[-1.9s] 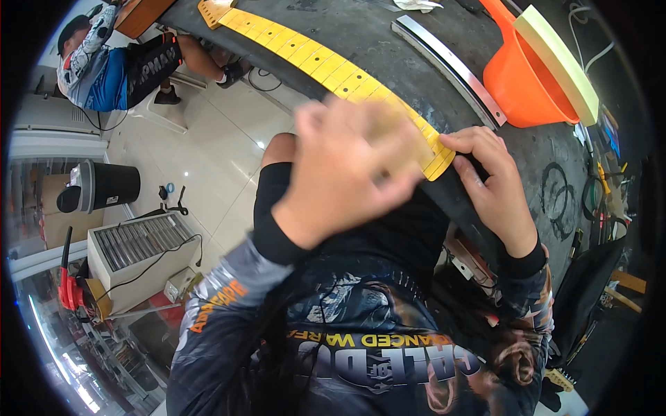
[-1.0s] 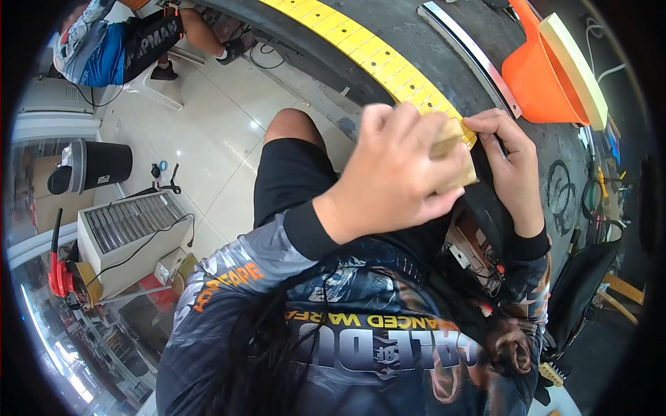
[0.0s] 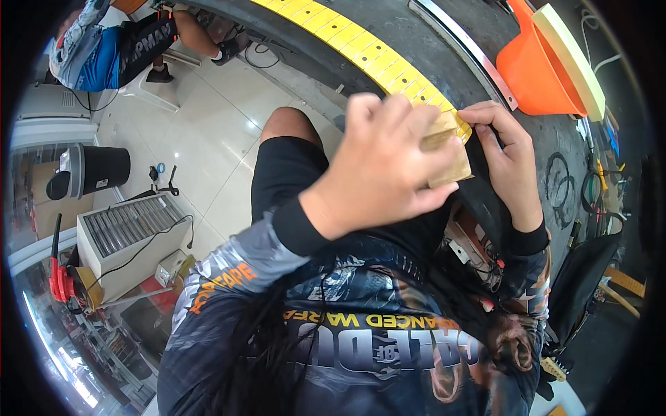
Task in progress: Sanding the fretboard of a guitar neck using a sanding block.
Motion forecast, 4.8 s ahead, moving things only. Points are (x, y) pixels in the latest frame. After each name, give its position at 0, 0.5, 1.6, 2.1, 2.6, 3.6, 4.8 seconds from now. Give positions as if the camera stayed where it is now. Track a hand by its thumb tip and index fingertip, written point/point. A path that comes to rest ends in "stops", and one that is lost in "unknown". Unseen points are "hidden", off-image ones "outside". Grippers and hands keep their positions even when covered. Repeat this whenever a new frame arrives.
wooden sanding block with sandpaper: (444, 150) (352, 55) (457, 131) (400, 69) (413, 73) (392, 55) (388, 53)
left hand: (434, 165)/(444, 132) (386, 97)/(384, 67) (445, 147)/(456, 111) (414, 105)/(412, 71) (422, 104)/(419, 71) (427, 99)/(421, 64) (423, 91)/(411, 56)
right hand: (479, 125)/(464, 116) (453, 167)/(462, 101) (436, 157)/(508, 83) (438, 165)/(507, 87) (490, 174)/(530, 99) (507, 168)/(545, 99) (508, 167)/(549, 101)

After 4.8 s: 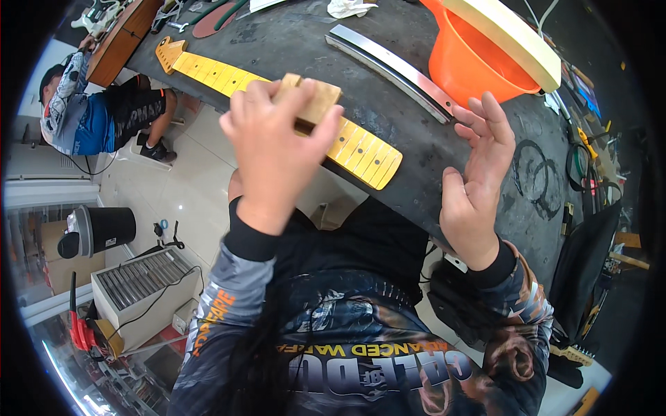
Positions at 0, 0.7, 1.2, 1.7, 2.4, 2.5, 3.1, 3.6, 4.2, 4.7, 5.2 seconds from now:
wooden sanding block with sandpaper: (308, 101) (388, 139) (315, 98) (395, 134) (319, 108) (334, 119) (235, 90) (287, 109) (229, 88) (187, 94) (207, 115)
pale yellow rectangular sponge: (512, 36) (512, 36) (512, 36) (512, 36) (512, 36) (512, 36) (512, 36) (512, 36) (512, 36) (512, 36) (492, 22)
left hand: (351, 127)/(331, 97) (385, 150)/(370, 118) (357, 125)/(336, 93) (396, 154)/(382, 118) (353, 140)/(341, 107) (348, 144)/(334, 110) (236, 96)/(222, 74) (323, 143)/(320, 106) (255, 103)/(246, 75) (146, 103)/(197, 64) (167, 117)/(209, 88)
right hand: (459, 178)/(485, 93) (457, 178)/(478, 94) (457, 176)/(477, 92) (456, 175)/(477, 92) (457, 177)/(477, 93) (456, 176)/(474, 92) (368, 199)/(410, 102) (392, 193)/(425, 99) (413, 175)/(419, 103) (423, 195)/(438, 131) (493, 48)/(499, 4)

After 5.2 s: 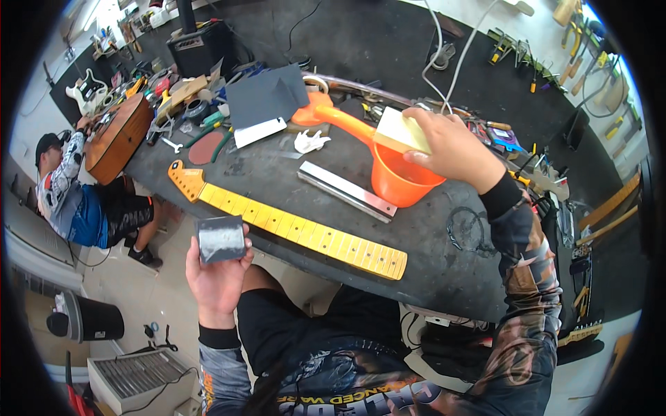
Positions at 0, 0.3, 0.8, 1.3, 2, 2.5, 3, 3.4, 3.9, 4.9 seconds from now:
wooden sanding block with sandpaper: (221, 238) (216, 237) (215, 241) (233, 231) (263, 235) (248, 237) (225, 249) (210, 250) (214, 208) (412, 159)
pale yellow rectangular sponge: (408, 133) (424, 151) (424, 157) (440, 161) (444, 162) (422, 261) (321, 228) (210, 186) (374, 247) (497, 229)
left hand: (189, 237)/(220, 217) (187, 235)/(215, 215) (186, 237)/(216, 217) (199, 228)/(234, 207) (257, 240)/(257, 220) (229, 240)/(243, 221) (200, 255)/(217, 235) (185, 256)/(204, 236) (194, 213)/(209, 188) (402, 178)/(407, 152)
right hand: (410, 155)/(411, 116) (433, 160)/(422, 134) (430, 169)/(428, 147) (446, 169)/(443, 148) (446, 175)/(446, 151) (426, 290)/(420, 246) (330, 255)/(313, 218) (222, 204)/(214, 179) (380, 272)/(370, 231) (525, 234)/(488, 206)

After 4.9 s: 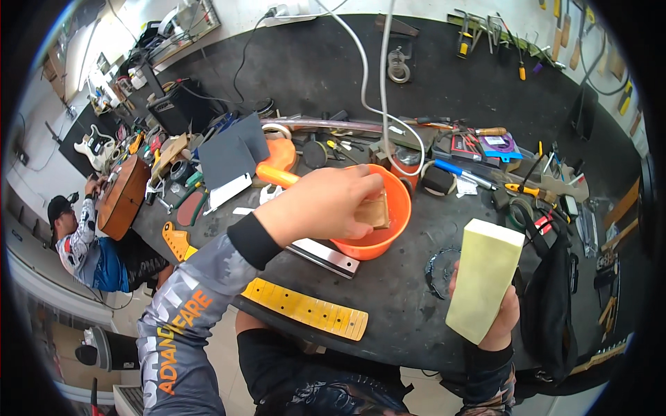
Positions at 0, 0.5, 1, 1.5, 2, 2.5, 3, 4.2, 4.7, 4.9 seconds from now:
wooden sanding block with sandpaper: (374, 206) (371, 202) (363, 181) (356, 185) (369, 161) (425, 287) (270, 286) (263, 288) (367, 315) (277, 286)
pale yellow rectangular sponge: (484, 279) (475, 278) (475, 274) (453, 278) (431, 276) (425, 303) (343, 182) (364, 224) stops
left hand: (364, 230)/(367, 199) (355, 227)/(356, 194) (360, 210)/(351, 171) (356, 208)/(336, 161) (367, 194)/(324, 113) (403, 325)/(393, 244) (269, 303)/(262, 272) (284, 303)/(275, 280) (351, 326)/(353, 297) (298, 303)/(291, 278)
right hand: (519, 284)/(475, 248) (503, 288)/(474, 243) (502, 281)/(474, 242) (486, 258)/(438, 250) (461, 249)/(409, 246) (463, 256)/(407, 248) (346, 195)/(356, 156) (414, 302)/(395, 291) (415, 291)/(397, 281) (419, 291)/(402, 281)

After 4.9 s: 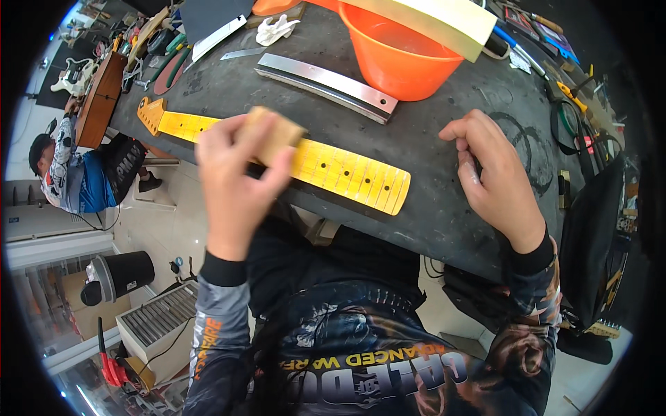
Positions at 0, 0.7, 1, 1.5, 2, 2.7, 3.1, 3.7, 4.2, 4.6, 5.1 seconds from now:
wooden sanding block with sandpaper: (273, 136) (297, 138) (370, 158) (282, 139) (411, 182) (383, 165) (416, 184) (262, 139) (394, 205) (394, 211) (273, 165)
left hand: (302, 161)/(295, 121) (324, 159)/(310, 122) (371, 182)/(364, 140) (313, 158)/(297, 123) (402, 201)/(402, 154) (372, 184)/(367, 139) (404, 196)/(406, 154) (296, 157)/(280, 120) (381, 219)/(378, 175) (377, 225)/(380, 181) (313, 187)/(295, 147)
right hand: (470, 159)/(453, 137) (475, 158)/(458, 136) (477, 156)/(462, 134) (476, 155)/(460, 134) (475, 154)/(460, 133) (473, 154)/(455, 129) (475, 155)/(457, 131) (473, 156)/(454, 133) (473, 153)/(453, 130) (473, 152)/(454, 126) (477, 153)/(457, 122)

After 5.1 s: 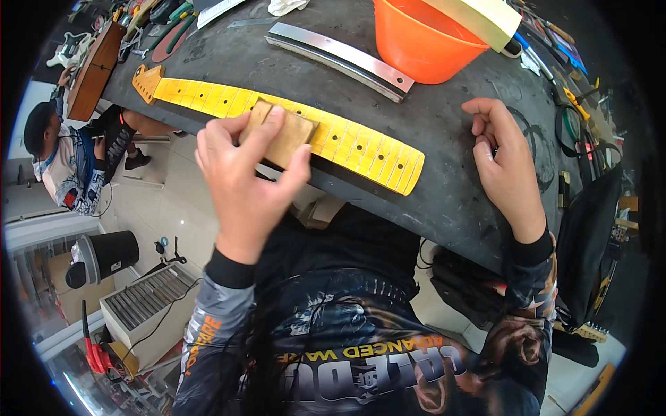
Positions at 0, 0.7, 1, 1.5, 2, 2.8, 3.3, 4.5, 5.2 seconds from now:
wooden sanding block with sandpaper: (279, 134) (272, 129) (278, 113) (402, 153) (343, 119) (283, 126) (163, 91) (210, 111) (173, 93)
left hand: (319, 162)/(306, 116) (313, 157)/(298, 116) (318, 140)/(300, 103) (392, 166)/(386, 122) (342, 146)/(334, 104) (278, 140)/(271, 101) (191, 102)/(181, 80) (212, 124)/(206, 86) (192, 118)/(184, 86)
right hand: (487, 144)/(470, 111) (486, 143)/(469, 109) (487, 144)/(471, 111) (486, 143)/(470, 110) (482, 149)/(467, 114) (399, 227)/(412, 171) (404, 233)/(417, 183) (413, 235)/(422, 185) (396, 230)/(412, 179)

